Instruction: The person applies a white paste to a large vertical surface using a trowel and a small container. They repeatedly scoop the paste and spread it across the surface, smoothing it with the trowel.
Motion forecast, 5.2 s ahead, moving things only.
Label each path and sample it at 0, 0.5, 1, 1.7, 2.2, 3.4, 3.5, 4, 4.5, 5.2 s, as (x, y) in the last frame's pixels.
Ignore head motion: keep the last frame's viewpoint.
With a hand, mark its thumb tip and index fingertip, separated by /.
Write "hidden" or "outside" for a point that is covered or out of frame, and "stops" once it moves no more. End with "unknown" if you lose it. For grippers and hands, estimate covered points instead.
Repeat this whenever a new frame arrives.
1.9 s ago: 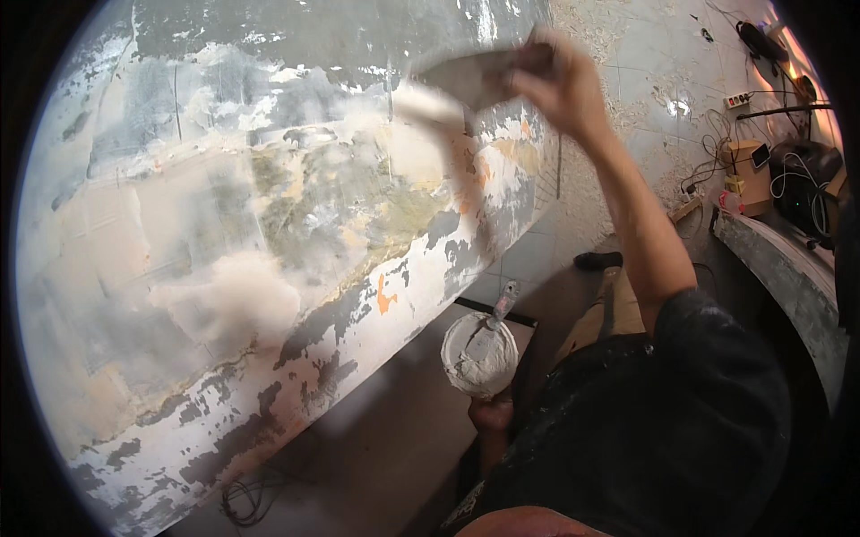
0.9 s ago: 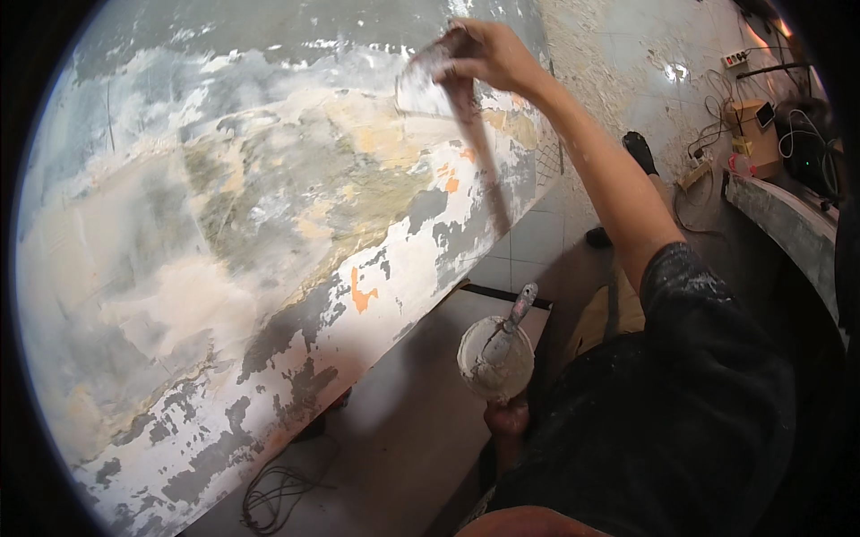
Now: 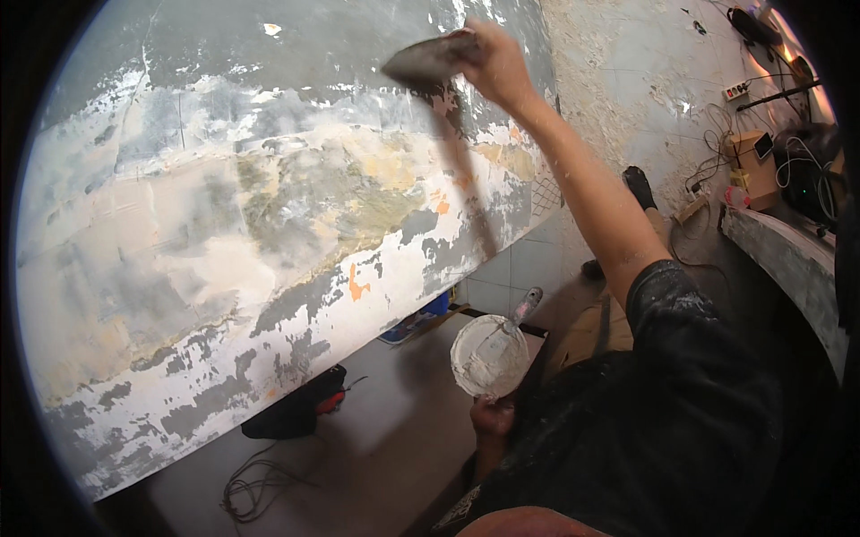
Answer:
wide metal trowel with red grip: (430, 62) (454, 139) (502, 146) (484, 183) (478, 217) (461, 193) (465, 207) (474, 177) (485, 103) (411, 89)
small white paste container with putty knife in it: (489, 357) (484, 367) (490, 352) (467, 334) (466, 361) (471, 366) (473, 368) (477, 376) (477, 368) (481, 374)
left hand: (487, 396)/(484, 369) (482, 402)/(479, 378) (499, 388)/(490, 365) (492, 317)/(486, 299) (475, 398)/(473, 383) (478, 398)/(476, 380) (472, 397)/(470, 380) (475, 409)/(477, 386) (473, 406)/(474, 381) (481, 403)/(484, 384)
right hand: (451, 59)/(459, 37) (474, 118)/(469, 103) (525, 134)/(529, 121) (505, 191)/(502, 180) (500, 231)/(486, 210) (476, 211)/(469, 182) (480, 219)/(473, 193) (492, 171)/(486, 164) (501, 107)/(500, 100) (439, 96)/(424, 83)

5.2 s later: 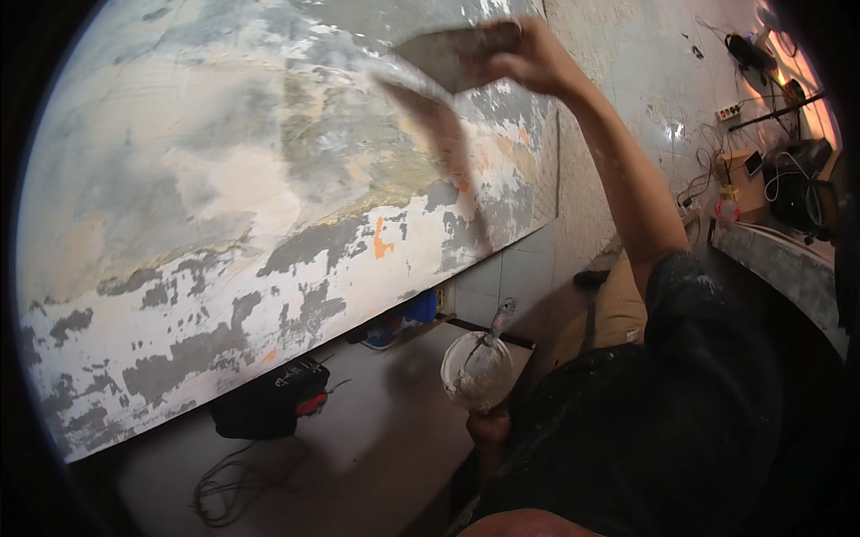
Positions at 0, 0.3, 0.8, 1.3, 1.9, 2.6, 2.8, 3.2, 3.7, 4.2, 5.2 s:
wide metal trowel with red grip: (454, 56) (418, 54) (399, 135) (471, 91) (464, 34) (485, 139) (465, 92) (472, 133) (470, 62) (460, 25) outside
small white paste container with putty knife in it: (477, 371) (477, 371) (481, 363) (483, 364) (494, 353) (490, 371) (492, 368) (496, 352) (499, 369) (493, 369) (494, 343)
left hand: (476, 401)/(479, 382) (478, 399)/(480, 383) (479, 394)/(484, 377) (479, 395)/(485, 376) (494, 391)/(494, 366) (489, 404)/(494, 384) (489, 401)/(491, 381) (493, 390)/(494, 366) (499, 405)/(500, 384) (494, 400)/(496, 380) (494, 379)/(496, 359)
right hand: (480, 68)/(468, 53) (441, 58)/(428, 40) (423, 138)/(419, 117) (494, 92)/(482, 77) (483, 35)/(476, 24) (506, 131)/(493, 117) (482, 82)/(476, 67) (492, 125)/(479, 107) (494, 64)/(480, 47) (485, 23)/(466, 9) outside

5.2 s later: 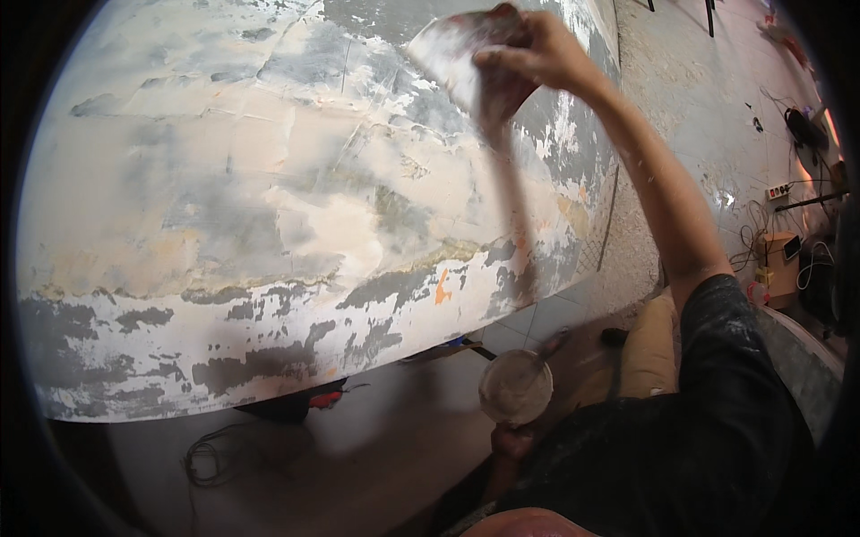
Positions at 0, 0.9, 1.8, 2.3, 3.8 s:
wide metal trowel with red grip: (470, 62) (502, 70) (508, 138) (406, 120) outside
small white paste container with putty knife in it: (516, 387) (519, 397) (507, 400) (511, 397) (600, 210)
left hand: (509, 419)/(515, 401) (512, 428)/(520, 407) (500, 429)/(507, 414) (514, 426)/(517, 411) (631, 252)/(631, 238)
right hand: (480, 57)/(483, 39) (500, 49)/(490, 32) (532, 130)/(523, 110) (432, 111)/(423, 100) outside

